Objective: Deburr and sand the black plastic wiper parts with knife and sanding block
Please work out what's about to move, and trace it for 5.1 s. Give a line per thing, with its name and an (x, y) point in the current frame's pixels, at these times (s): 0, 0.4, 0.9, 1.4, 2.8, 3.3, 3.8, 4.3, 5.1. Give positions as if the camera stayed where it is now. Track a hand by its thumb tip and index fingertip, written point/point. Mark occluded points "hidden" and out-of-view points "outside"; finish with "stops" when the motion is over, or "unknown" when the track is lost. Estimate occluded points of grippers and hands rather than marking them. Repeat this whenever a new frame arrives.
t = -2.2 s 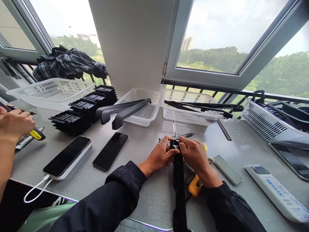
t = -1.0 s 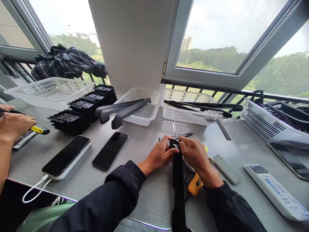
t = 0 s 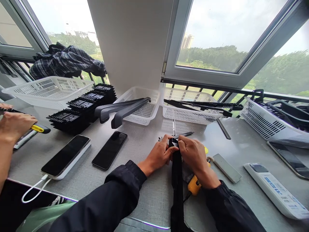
long black plastic wiper part: (178, 184) (178, 183) (178, 183) (177, 182) (178, 179) (171, 171) (171, 168) (149, 170) (147, 169)
small yellow utility knife: (192, 146) (192, 146) (192, 144) (192, 146) (189, 144) (177, 142) (178, 138) (176, 140) (176, 141)
left hand: (181, 147)/(175, 142) (179, 146)/(175, 142) (181, 147)/(175, 143) (180, 146)/(175, 142) (179, 147)/(173, 141) (165, 135)/(166, 136) (161, 129)/(161, 131) (158, 128)/(160, 136) (156, 126)/(158, 131)
right hand: (181, 141)/(181, 148) (180, 140)/(180, 147) (181, 141)/(182, 148) (181, 140)/(181, 148) (179, 136)/(176, 139) (174, 144)/(173, 136) (176, 141)/(171, 139) (175, 142)/(169, 139) (175, 143)/(169, 140)

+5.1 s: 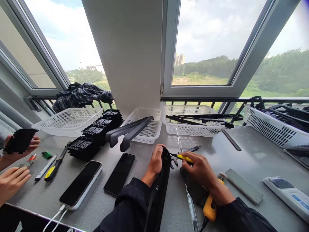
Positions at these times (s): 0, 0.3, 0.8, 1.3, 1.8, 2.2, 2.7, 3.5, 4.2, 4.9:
long black plastic wiper part: (159, 191) (159, 191) (160, 189) (159, 187) (159, 186) (160, 187) (163, 187) (166, 186) (166, 183) (165, 182)
left hand: (162, 144)/(165, 149) (161, 144)/(165, 147) (160, 143)/(165, 147) (160, 143)/(165, 147) (158, 142)/(163, 146) (157, 142)/(162, 145) (161, 143)/(165, 148) (171, 149)/(168, 151) (169, 147)/(167, 154) (164, 144)/(160, 156)

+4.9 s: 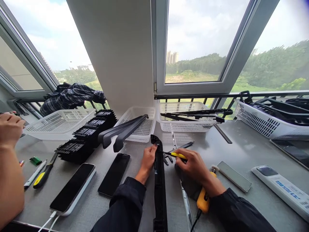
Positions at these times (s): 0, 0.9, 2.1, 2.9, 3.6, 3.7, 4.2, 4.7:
long black plastic wiper part: (160, 180) (162, 178) (165, 177) (162, 176) (158, 173) (160, 171) (162, 172) (159, 171)
small yellow utility knife: (178, 155) (180, 152) (179, 150) (179, 153) (177, 162) (177, 154) (178, 153) (174, 161)
left hand: (158, 143)/(154, 155) (162, 146)/(156, 157) (162, 145)/(158, 155) (161, 144)/(156, 155) (158, 145)/(158, 149) (156, 142)/(158, 153) (155, 143)/(159, 157) (152, 142)/(158, 157)
right hand: (177, 157)/(173, 157) (176, 152)/(175, 155) (175, 150)/(173, 151) (174, 151)/(174, 155) (171, 161)/(173, 165) (172, 155)/(173, 160) (172, 152)/(174, 157) (169, 160)/(171, 165)

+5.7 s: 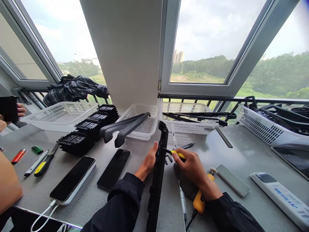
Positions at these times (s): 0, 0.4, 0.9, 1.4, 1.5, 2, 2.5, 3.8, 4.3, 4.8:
long black plastic wiper part: (159, 166) (157, 163) (162, 159) (164, 158) (166, 158) (167, 159) (163, 158) (160, 149) (161, 147) (163, 142)
left hand: (157, 140)/(161, 154) (155, 138)/(163, 149) (160, 141)/(168, 149) (161, 141)/(163, 150) (163, 142)/(162, 150) (162, 142)/(161, 150) (161, 142)/(162, 153) (159, 143)/(159, 144) (161, 142)/(163, 144) (159, 140)/(163, 142)
right hand: (172, 154)/(172, 158) (172, 153)/(176, 162) (176, 148)/(179, 158) (177, 148)/(178, 157) (176, 148)/(178, 158) (178, 147)/(182, 159) (174, 150)/(177, 159) (170, 155)/(173, 161) (174, 151)/(176, 158) (173, 151)/(176, 158)

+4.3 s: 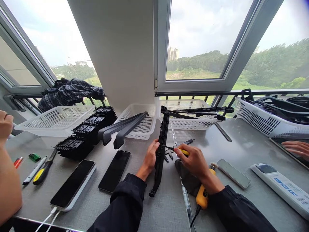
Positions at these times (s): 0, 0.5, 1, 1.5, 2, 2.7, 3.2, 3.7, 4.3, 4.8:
long black plastic wiper part: (161, 146) (163, 140) (163, 139) (165, 139) (165, 140) (152, 131) (142, 132) stops

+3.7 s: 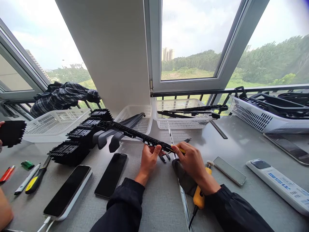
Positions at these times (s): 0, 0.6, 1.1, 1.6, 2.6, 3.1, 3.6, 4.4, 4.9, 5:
long black plastic wiper part: (138, 135) (137, 134) (136, 134) (140, 134) (157, 138) stops
small yellow utility knife: (180, 150) (181, 149) (180, 149) (180, 150) (173, 159) (173, 162) (171, 164) (171, 166) (170, 163) (170, 161)
left hand: (161, 145)/(156, 146) (158, 143)/(154, 144) (158, 143)/(154, 144) (155, 141)/(153, 143) (151, 139)/(161, 142) stops
right hand: (173, 145)/(175, 153) (173, 146)/(175, 152) (173, 146)/(174, 152) (172, 147)/(174, 154) (166, 159)/(170, 162) (166, 163)/(170, 165) (166, 166)/(170, 167) (165, 167)/(169, 169) (165, 164)/(170, 167) (165, 162)/(170, 165)

